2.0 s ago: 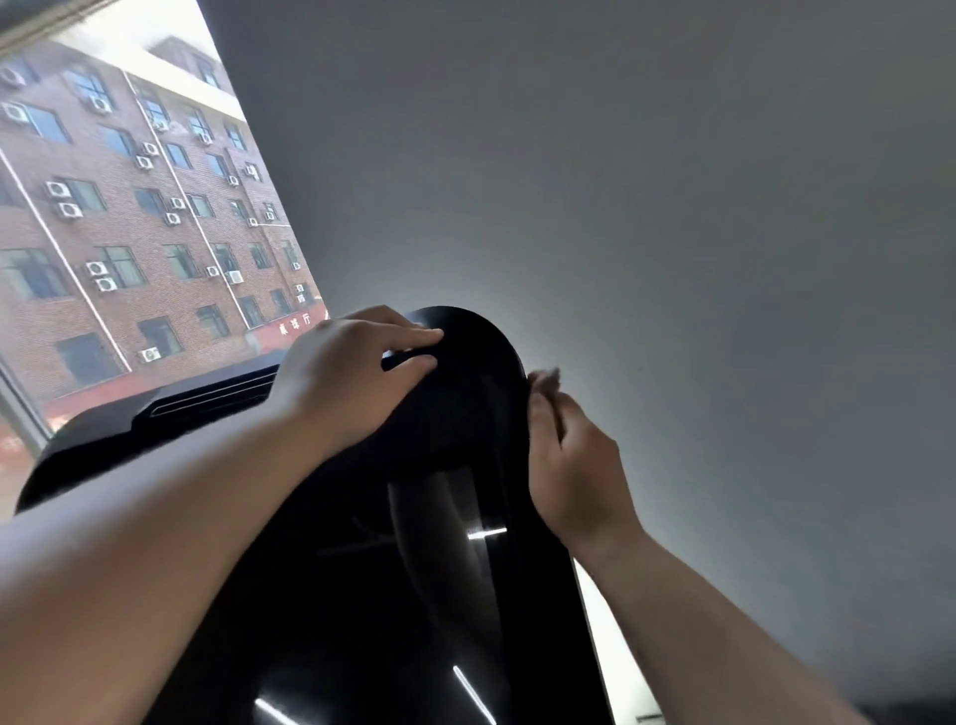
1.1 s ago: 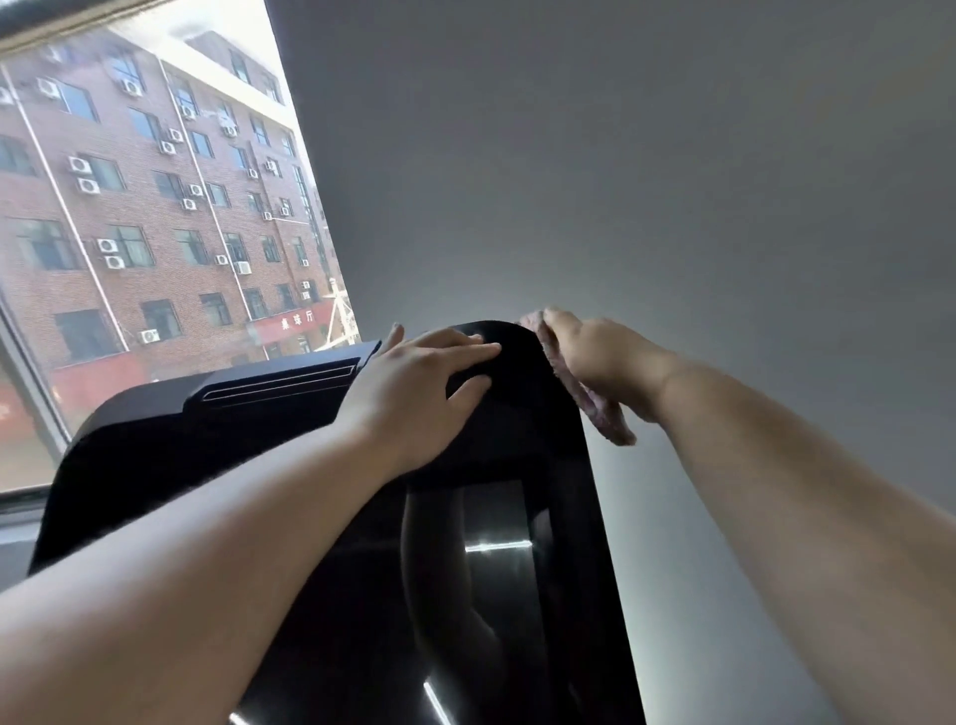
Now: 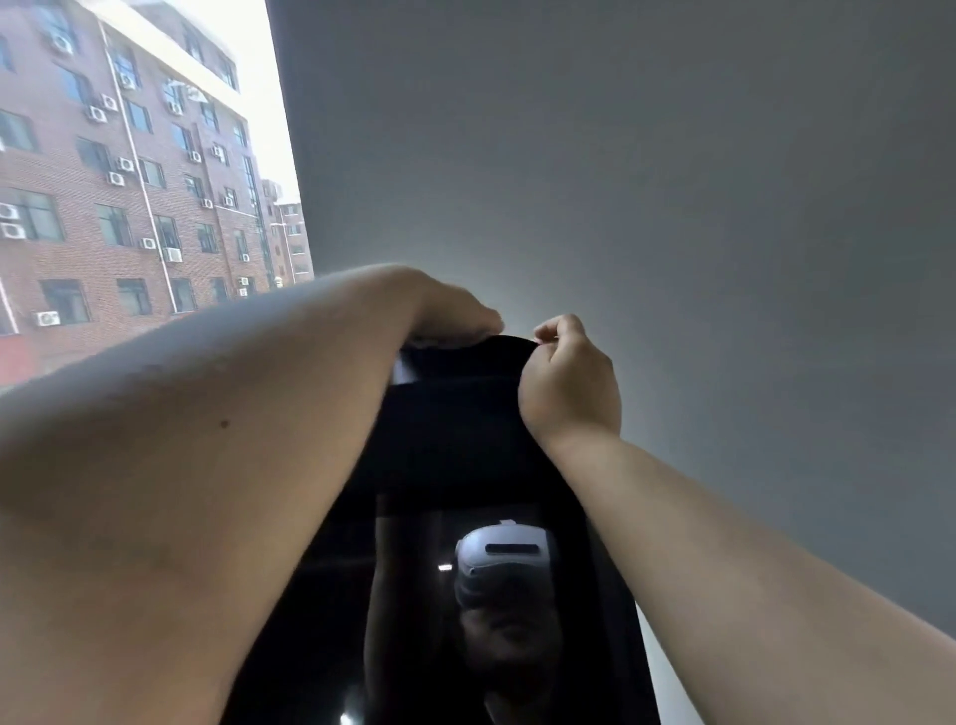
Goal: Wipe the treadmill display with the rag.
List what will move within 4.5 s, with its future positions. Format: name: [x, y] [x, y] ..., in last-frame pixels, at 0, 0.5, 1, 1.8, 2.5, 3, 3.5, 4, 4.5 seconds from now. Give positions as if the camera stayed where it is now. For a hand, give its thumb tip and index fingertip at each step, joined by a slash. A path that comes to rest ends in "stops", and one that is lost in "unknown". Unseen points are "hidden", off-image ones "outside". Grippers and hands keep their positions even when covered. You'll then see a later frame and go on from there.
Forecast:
left hand: [496, 331]/[464, 358] [487, 334]/[473, 356] [363, 340]/[342, 363] [289, 344]/[273, 375] unknown
right hand: [561, 346]/[539, 330] [560, 349]/[539, 331] [525, 341]/[518, 340] [305, 352]/[337, 355] [243, 352]/[282, 344] [50, 416]/[91, 354] [17, 441]/[64, 378] outside/[9, 429] outside

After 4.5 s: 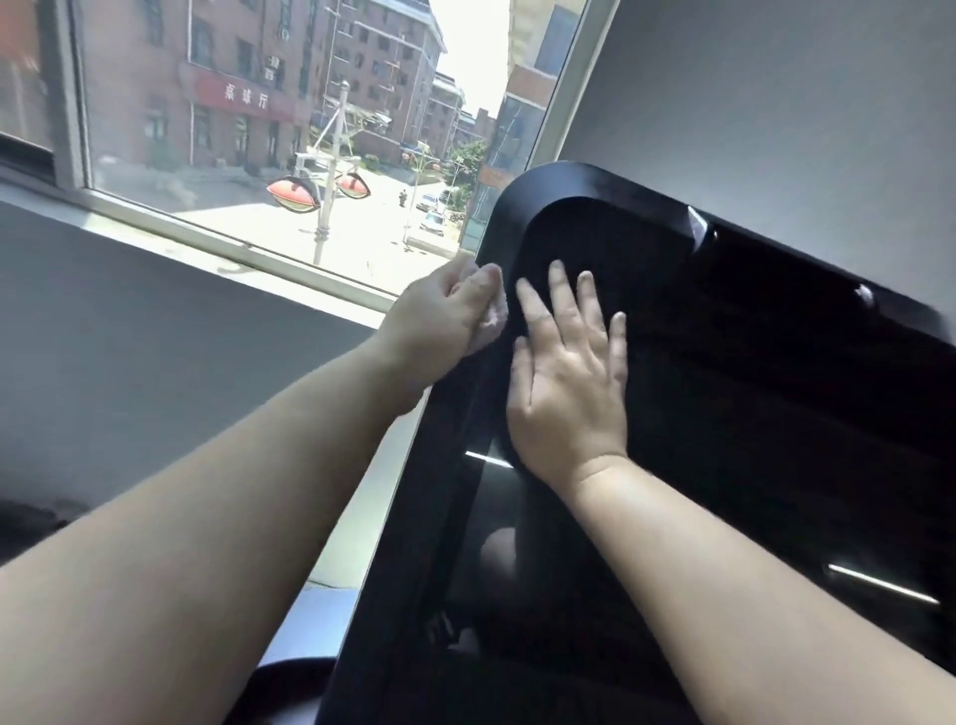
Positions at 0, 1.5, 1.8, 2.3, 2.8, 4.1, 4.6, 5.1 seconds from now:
pink and white striped rag: [490, 311] [430, 403] [427, 417] [418, 446] [369, 577] [353, 612] [385, 524] [321, 672]
left hand: [492, 265]/[484, 313] [412, 362]/[426, 396] [417, 379]/[426, 442] [386, 432]/[386, 449] [368, 536]/[399, 541] [360, 571]/[395, 597] [377, 490]/[407, 506] [319, 675]/[354, 650]
right hand: [518, 340]/[523, 276] [496, 433]/[505, 362] [498, 435]/[507, 364] [458, 455]/[480, 389] [434, 480]/[483, 410] [398, 599]/[446, 514] [384, 655]/[432, 563] [378, 681]/[426, 580]

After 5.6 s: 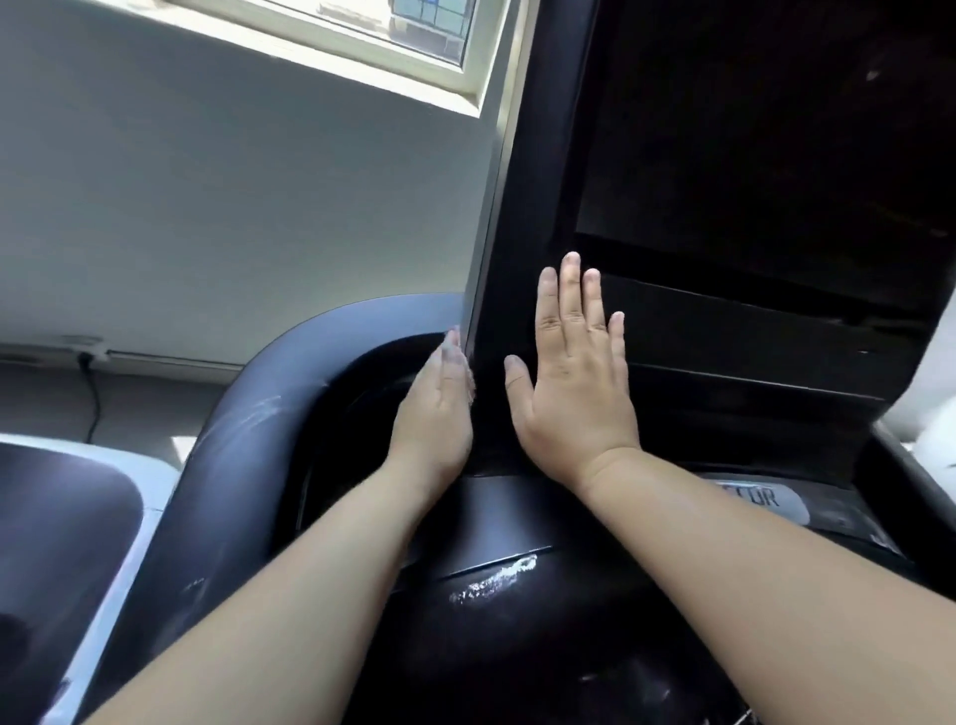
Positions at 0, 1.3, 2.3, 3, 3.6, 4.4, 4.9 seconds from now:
pink and white striped rag: [463, 366] [456, 432] outside [853, 362] [850, 444] [751, 488] [807, 497]
left hand: [454, 349]/[459, 329] [476, 444]/[474, 378] outside [863, 454]/[843, 419] [857, 450]/[859, 428] [752, 518]/[727, 506] [783, 494]/[806, 447]
right hand: [509, 357]/[555, 265] [553, 418]/[552, 341] outside [880, 357]/[820, 352] [846, 445]/[844, 437] [775, 490]/[759, 475] [800, 486]/[781, 465]

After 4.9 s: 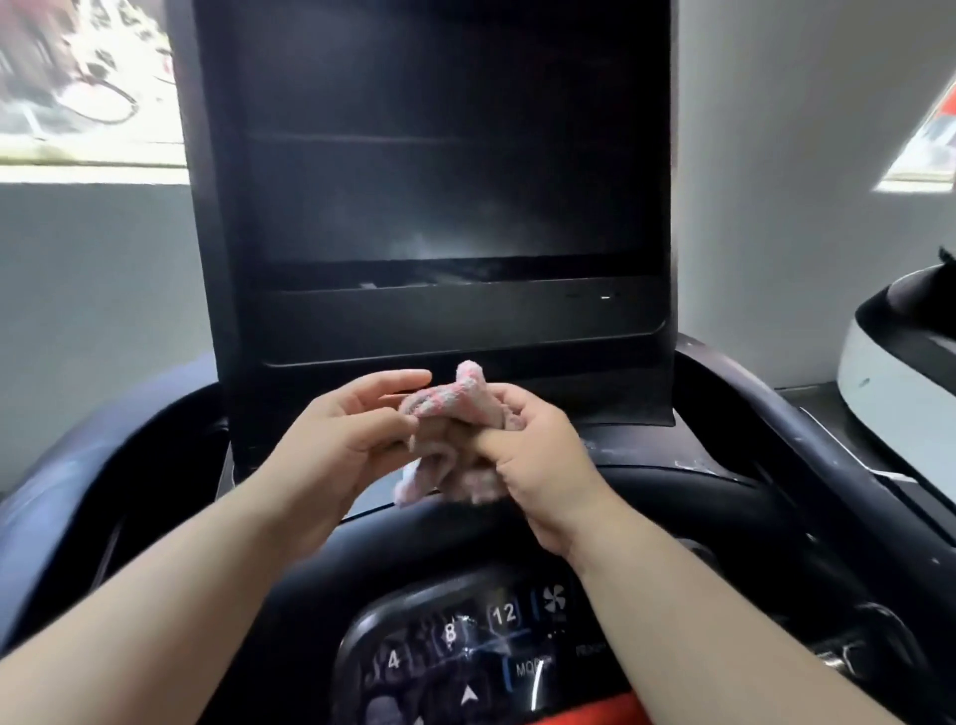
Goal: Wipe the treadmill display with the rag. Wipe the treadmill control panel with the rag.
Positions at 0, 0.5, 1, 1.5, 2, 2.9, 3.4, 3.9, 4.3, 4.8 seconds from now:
pink and white striped rag: [456, 431] [417, 273] [378, 305] [276, 433] [293, 423] [544, 406] [493, 415] [727, 425] [670, 464] [637, 606]
left hand: [420, 432]/[438, 388] [296, 376]/[287, 299] [293, 417]/[296, 348] [229, 438]/[249, 409] [278, 420]/[283, 406] [531, 401]/[543, 397] [476, 407]/[489, 416] [726, 395]/[731, 403] [633, 464]/[632, 465] [371, 621]/[398, 579]
right hand: [445, 422]/[442, 409] [405, 313]/[397, 274] [368, 318]/[356, 300] [348, 417]/[353, 394] [413, 418]/[398, 405] [646, 420]/[630, 416] [675, 419]/[662, 413] [734, 423]/[703, 406] [688, 415]/[623, 414] [648, 596]/[656, 563]

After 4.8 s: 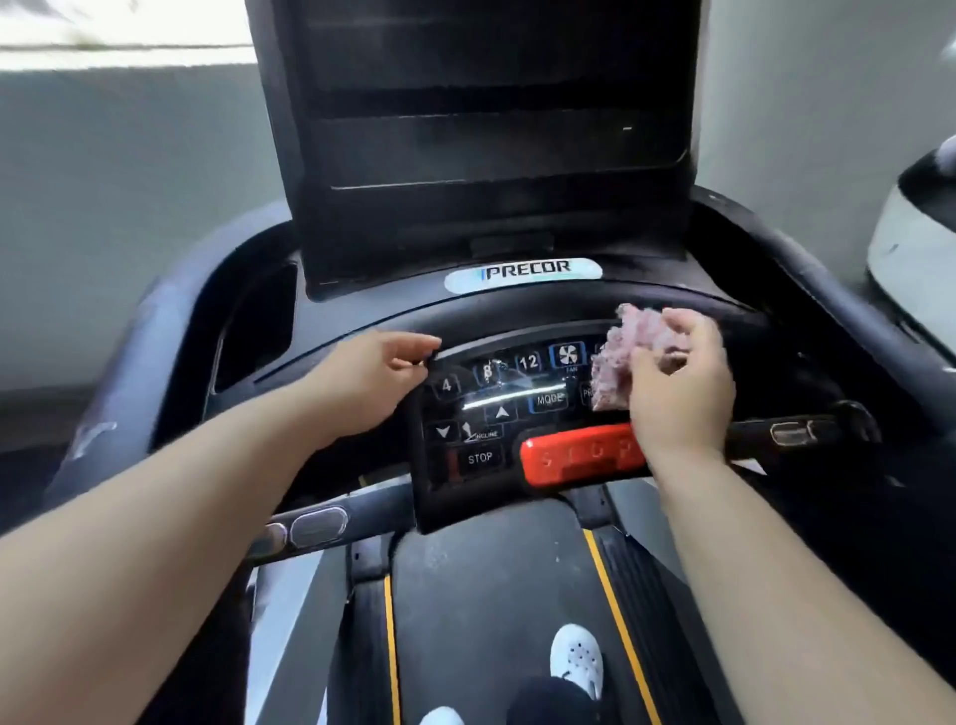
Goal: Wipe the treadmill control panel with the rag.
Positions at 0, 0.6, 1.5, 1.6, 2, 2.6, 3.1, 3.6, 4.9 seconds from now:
pink and white striped rag: [633, 354] [644, 341] [578, 351] [498, 359] [479, 346] [429, 459] [473, 413] [620, 390] [626, 349]
left hand: [429, 363]/[447, 340] [430, 364]/[448, 342] [385, 403]/[425, 366] [376, 409]/[412, 356] [377, 387]/[412, 354] [385, 393]/[416, 355] [460, 377]/[427, 348] [644, 377]/[601, 360] [609, 317]/[593, 316]
right hand: [642, 345]/[651, 322] [644, 362]/[647, 332] [578, 379]/[568, 351] [508, 412]/[505, 363] [501, 396]/[482, 345] [465, 504]/[435, 458] [497, 351]/[458, 361] [626, 325]/[601, 324] [647, 245]/[648, 251]

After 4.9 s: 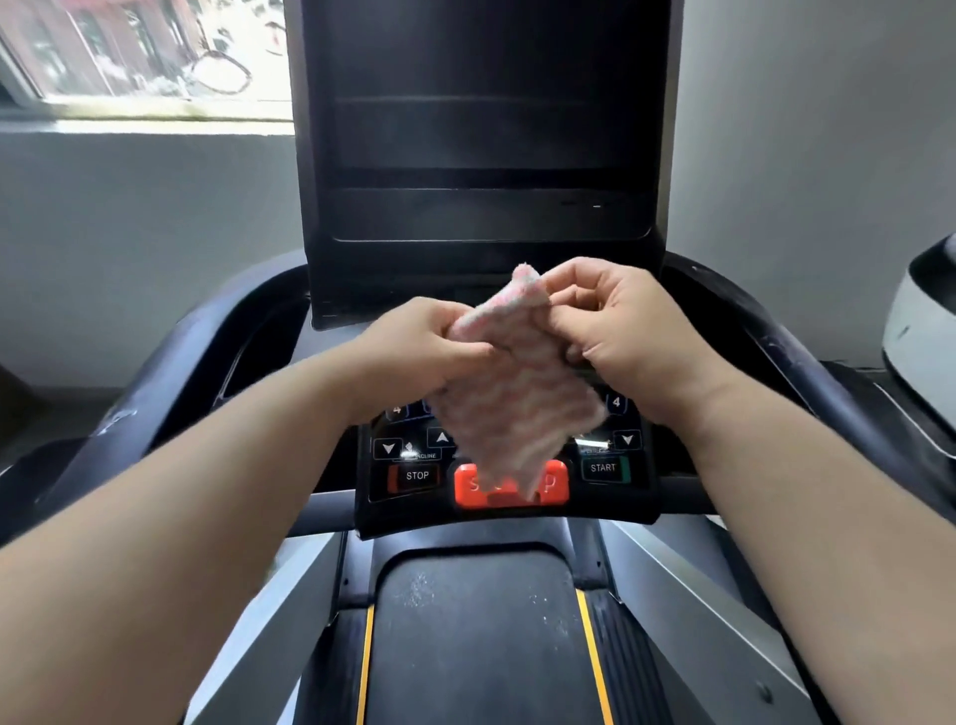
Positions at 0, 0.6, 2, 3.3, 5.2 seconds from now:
pink and white striped rag: [512, 386] [391, 406] [443, 419] [563, 433] hidden
left hand: [499, 358]/[496, 358] [430, 432]/[439, 382] [466, 467]/[492, 425] [498, 423]/[524, 371] [362, 419]/[390, 385]
right hand: [531, 304]/[527, 309] [551, 392]/[532, 376] [677, 412]/[663, 379] [562, 457]/[594, 413] unknown

